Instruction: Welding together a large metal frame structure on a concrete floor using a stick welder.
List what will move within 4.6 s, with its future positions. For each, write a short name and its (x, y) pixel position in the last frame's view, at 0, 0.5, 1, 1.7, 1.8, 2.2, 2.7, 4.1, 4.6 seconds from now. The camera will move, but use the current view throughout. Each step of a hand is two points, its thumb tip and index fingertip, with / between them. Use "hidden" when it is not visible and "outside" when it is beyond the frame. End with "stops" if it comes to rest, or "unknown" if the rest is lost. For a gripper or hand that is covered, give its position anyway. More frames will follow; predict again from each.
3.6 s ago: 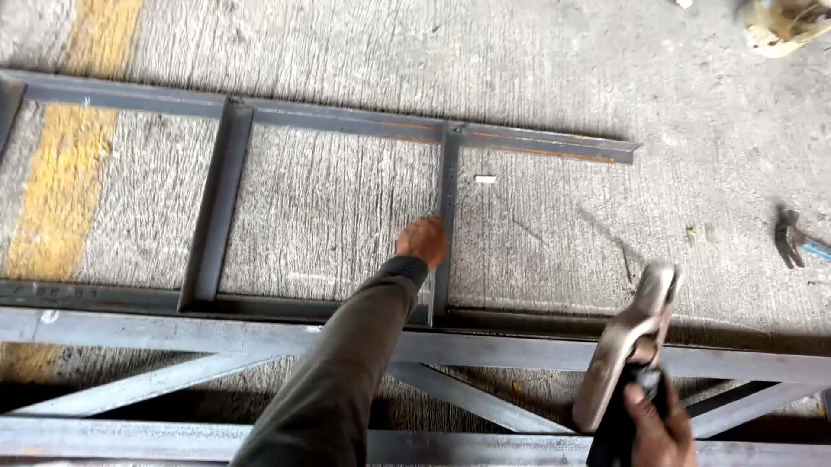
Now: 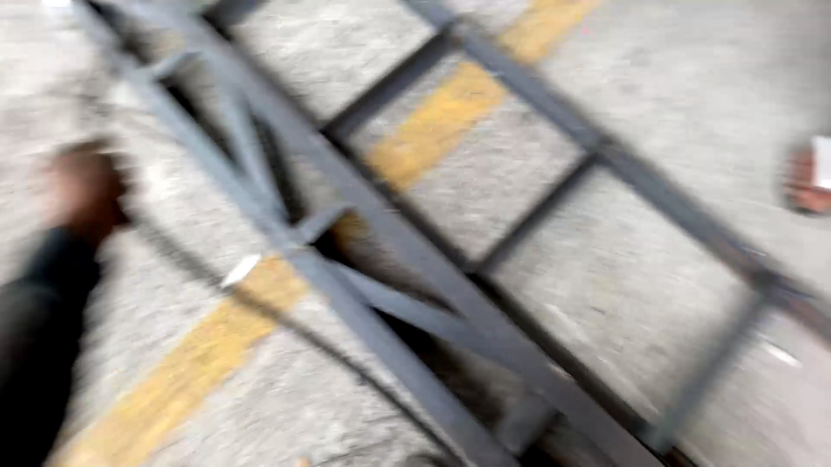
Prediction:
black welding cable: (279, 318) outside outside outside outside outside outside hidden hidden

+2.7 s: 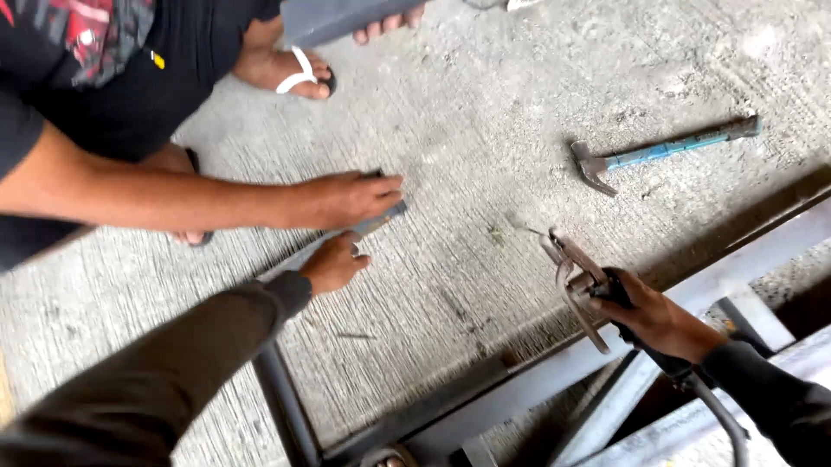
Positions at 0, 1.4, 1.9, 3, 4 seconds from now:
electrode holder with welding rod: (587, 291) (573, 282) (592, 277) (597, 280) (597, 269)
left hand: (372, 259)/(358, 232) (383, 229)/(373, 214) (390, 234)/(378, 225) (382, 235)/(348, 198) (397, 248)/(375, 213)
right hand: (598, 309)/(589, 285) (586, 299)/(584, 275) (618, 305)/(593, 279) (633, 310)/(597, 288) (613, 281)/(610, 271)

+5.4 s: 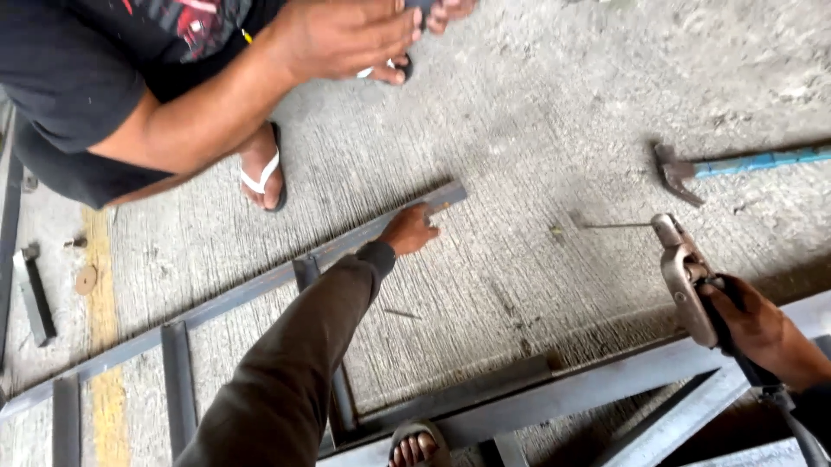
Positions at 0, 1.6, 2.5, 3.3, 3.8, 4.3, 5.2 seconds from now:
electrode holder with welding rod: (695, 283) hidden (396, 408) (390, 412) (386, 411) (387, 413) (390, 419)
left hand: (440, 232)/(432, 206) (299, 433)/(299, 426) outside/(390, 430) outside/(382, 431) outside/(381, 433) outside/(385, 436) outside/(381, 439)

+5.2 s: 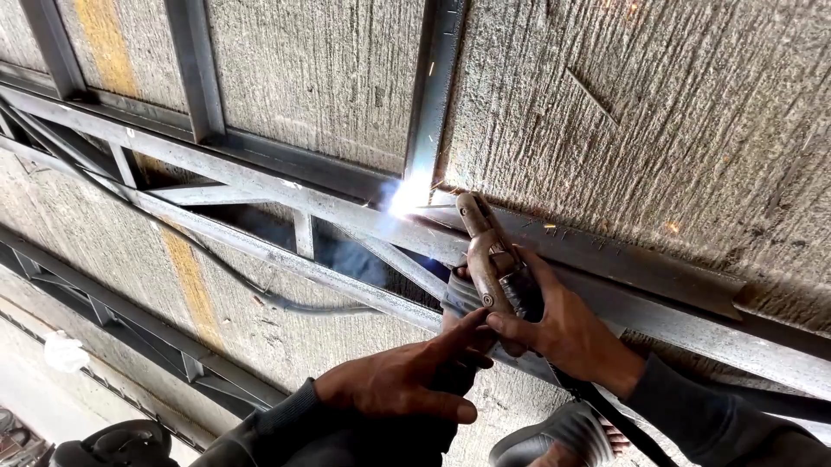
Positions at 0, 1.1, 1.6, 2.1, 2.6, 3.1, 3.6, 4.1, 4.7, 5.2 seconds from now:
electrode holder with welding rod: (497, 270) (492, 270) (493, 269) (489, 274) (483, 270) (482, 271) (547, 252) (436, 294) (425, 243) (431, 286)
left hand: (466, 418)/(485, 306) (461, 418)/(482, 310) (460, 417)/(479, 309) (459, 417)/(480, 315) (452, 415)/(476, 312) (452, 415)/(471, 311) (483, 404)/(511, 325) (354, 398)/(354, 374) (239, 338)/(237, 327) (220, 210)/(182, 192)
right hand: (490, 321)/(507, 242) (484, 326)/(510, 246) (483, 326)/(508, 246) (479, 328)/(510, 246) (474, 326)/(500, 246) (473, 326)/(500, 247) (534, 347)/(565, 216) (439, 377)/(443, 242) (438, 316)/(454, 196) unknown

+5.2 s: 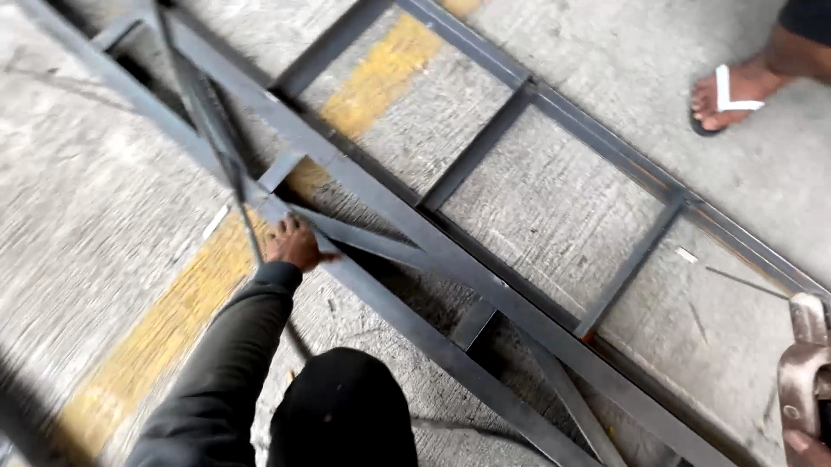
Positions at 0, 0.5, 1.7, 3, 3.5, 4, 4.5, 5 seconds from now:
electrode holder with welding rod: (803, 370) outside (533, 252) (529, 240) (497, 233) (487, 235) (488, 226) (487, 228)
left hand: (338, 255)/(298, 216) (344, 260)/(298, 213) (290, 258)/(284, 229) (345, 233)/(333, 206) stops

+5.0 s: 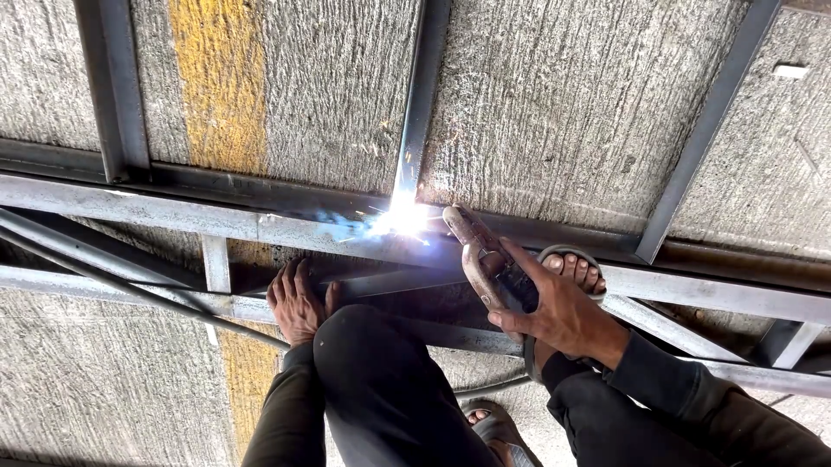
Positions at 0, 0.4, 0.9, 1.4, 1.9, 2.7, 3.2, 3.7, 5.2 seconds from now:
electrode holder with welding rod: (491, 270) (491, 269) (498, 268) (489, 272) (489, 272) (589, 203) outside (551, 27) (557, 3)
right hand: (486, 321)/(502, 236) (484, 325)/(500, 237) (491, 326)/(508, 238) (485, 327)/(502, 241) (481, 327)/(499, 237) (584, 261)/(597, 174) outside (583, 57)/outside (572, 26)/outside

